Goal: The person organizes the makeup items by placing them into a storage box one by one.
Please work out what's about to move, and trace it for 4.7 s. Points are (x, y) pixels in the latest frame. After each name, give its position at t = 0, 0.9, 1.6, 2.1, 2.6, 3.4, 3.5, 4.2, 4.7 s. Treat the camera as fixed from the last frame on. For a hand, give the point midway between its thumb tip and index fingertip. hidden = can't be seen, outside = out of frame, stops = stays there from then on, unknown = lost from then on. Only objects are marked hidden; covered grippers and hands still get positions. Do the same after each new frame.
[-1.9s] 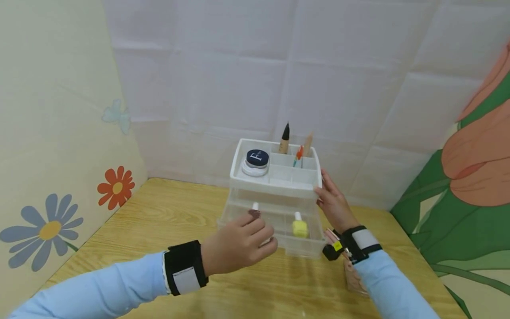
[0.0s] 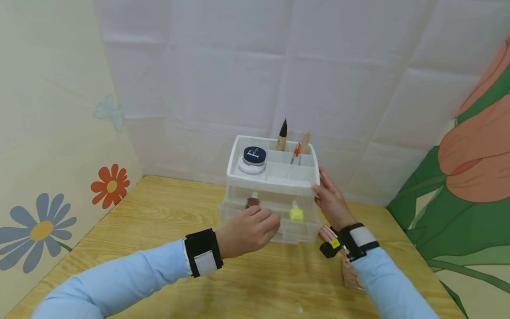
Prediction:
clear plastic drawer: (269, 220) (270, 199) stops
left hand: (287, 223) (286, 200) (285, 196) (282, 199) (271, 192) (241, 159) (241, 159) stops

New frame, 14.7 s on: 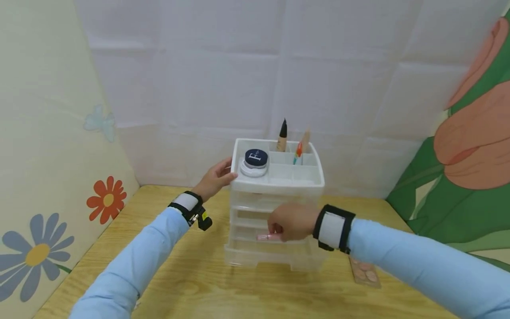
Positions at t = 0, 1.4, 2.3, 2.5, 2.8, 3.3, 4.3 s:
slim pink makeup tube: (273, 237) (274, 258) stops
right hand: (289, 238) (288, 245) (336, 226) (343, 227) (352, 230) (354, 233) (350, 236)

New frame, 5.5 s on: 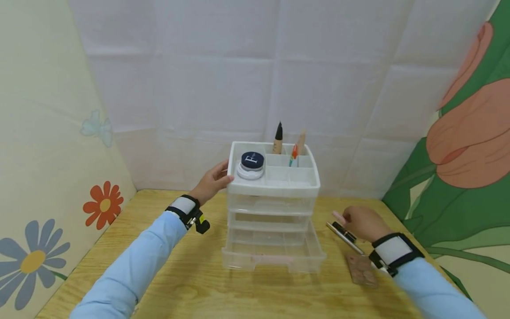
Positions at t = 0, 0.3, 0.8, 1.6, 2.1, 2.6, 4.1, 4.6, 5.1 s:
thicker pink makeup tube: (341, 219) (343, 215) (341, 211) (286, 222) (270, 232) (268, 240) (271, 251) stops
right hand: (353, 225) (353, 219) (352, 219) (298, 227) (281, 236) (279, 242) (282, 236) (299, 225) (320, 221)

